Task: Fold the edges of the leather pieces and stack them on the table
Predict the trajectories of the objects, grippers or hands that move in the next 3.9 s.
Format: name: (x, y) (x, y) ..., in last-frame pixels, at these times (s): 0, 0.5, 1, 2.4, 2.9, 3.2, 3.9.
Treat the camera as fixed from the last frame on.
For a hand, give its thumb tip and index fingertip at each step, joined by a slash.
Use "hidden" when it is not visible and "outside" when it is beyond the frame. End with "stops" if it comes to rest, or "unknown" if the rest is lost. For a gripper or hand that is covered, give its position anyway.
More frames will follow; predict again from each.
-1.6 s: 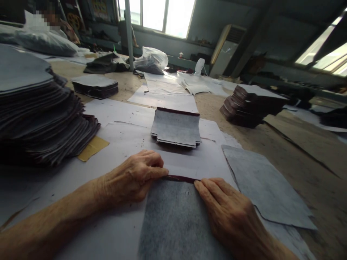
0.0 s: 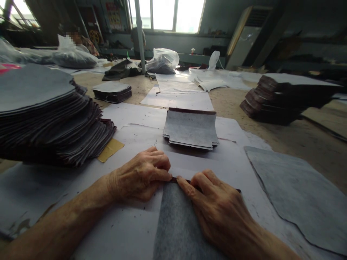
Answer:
grey-backed brown leather piece: (185, 227) (190, 232) (191, 238) (197, 209) (198, 213) (193, 193) (196, 128)
left hand: (162, 174)/(170, 185) (157, 178)/(170, 182) (156, 191)/(167, 192) (160, 180)/(166, 184) (155, 175)/(156, 175) (144, 157)/(151, 160) (174, 122)/(171, 129)
right hand: (197, 192)/(178, 180) (196, 194)/(173, 179) (194, 191)/(167, 178) (219, 180)/(237, 192) (235, 156)/(233, 176) (230, 192)/(219, 188) (217, 123)/(221, 130)

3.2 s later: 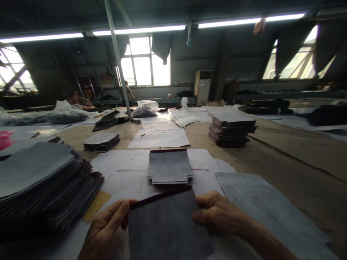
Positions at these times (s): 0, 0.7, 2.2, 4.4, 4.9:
grey-backed brown leather piece: (167, 230) (170, 167) stops
grey-backed brown leather piece: (268, 209) (268, 209) (254, 205) hidden hidden
left hand: (127, 205)/(135, 206) (154, 165)/(152, 171) (231, 240)/(244, 239) (236, 213)/(236, 203) (221, 187)/(222, 202)
right hand: (195, 221)/(192, 220) (187, 159)/(191, 164) (289, 251)/(274, 251) unknown

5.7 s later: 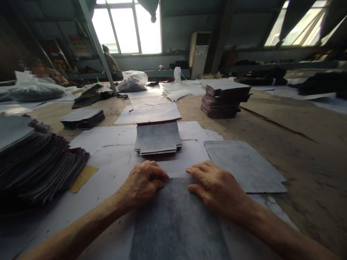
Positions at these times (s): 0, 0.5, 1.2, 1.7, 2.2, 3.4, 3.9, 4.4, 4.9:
grey-backed brown leather piece: (176, 220) (176, 220) (175, 217) (177, 223) (175, 214) (180, 210) stops
left hand: (162, 182)/(170, 179) (157, 183)/(172, 186) (159, 184)/(171, 186) (158, 179)/(174, 170) (154, 173)/(164, 171) (189, 179)/(193, 173) (189, 179)/(191, 173) (189, 181)/(193, 171) (187, 178)/(196, 170)
right hand: (194, 186)/(186, 175) (199, 183)/(187, 184) (192, 188)/(177, 184) (200, 189)/(188, 186) (233, 197)/(214, 195) (210, 173)/(199, 175) (194, 169)/(194, 174) (203, 162)/(195, 164) (215, 189)/(197, 180)

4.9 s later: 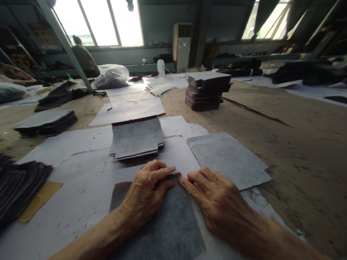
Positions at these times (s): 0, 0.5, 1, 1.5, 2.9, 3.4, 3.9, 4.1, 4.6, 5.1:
grey-backed brown leather piece: (160, 220) (162, 222) (163, 225) (161, 225) (146, 227) (143, 230) (128, 223) (128, 223) (130, 225) (127, 222)
left hand: (170, 180)/(179, 170) (168, 179)/(183, 178) (168, 182)/(182, 179) (167, 181)/(179, 178) (121, 182)/(139, 178) (119, 190)/(133, 190) (112, 188)/(128, 186) (106, 186)/(121, 186) (107, 190)/(122, 191) (103, 186)/(119, 184)
right hand: (198, 190)/(180, 181) (199, 191)/(181, 182) (205, 182)/(188, 176) (197, 187)/(181, 182) (173, 186)/(163, 188) (168, 186)/(154, 181) (143, 189)/(137, 193) (143, 188)/(137, 190) (143, 193)/(134, 195) (134, 185)/(124, 188)

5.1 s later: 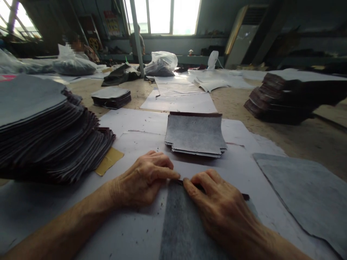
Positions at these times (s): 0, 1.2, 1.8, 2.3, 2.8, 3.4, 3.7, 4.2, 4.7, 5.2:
grey-backed brown leather piece: (192, 229) (195, 235) (199, 238) (188, 214) (204, 209) (240, 191) (197, 140) (198, 136) stops
left hand: (165, 176)/(180, 181) (165, 189)/(162, 200) (168, 186)/(173, 190) (181, 184)/(180, 192) (180, 174)/(174, 182) (187, 133)/(171, 147) (183, 113)/(174, 121) (181, 117)/(182, 116) (199, 141)/(195, 134) (277, 220)/(294, 223)
right hand: (200, 190)/(182, 186) (192, 192)/(172, 180) (197, 184)/(189, 185) (192, 186)/(196, 196) (234, 188)/(242, 203) (289, 137)/(279, 151) (218, 117)/(221, 121) (215, 116)/(217, 118) (279, 141)/(273, 145) outside

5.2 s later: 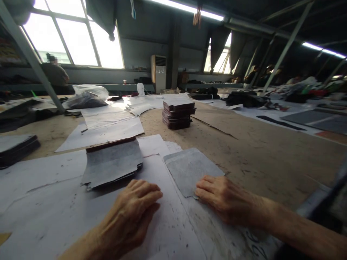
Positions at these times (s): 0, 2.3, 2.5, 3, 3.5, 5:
grey-backed brown leather piece: (192, 170) (138, 244) outside outside outside outside
left hand: (154, 201)/(165, 196) (116, 221)/(122, 207) (106, 222)/(117, 212) (106, 214)/(120, 214) (100, 224)/(118, 218) (116, 227)/(138, 202)

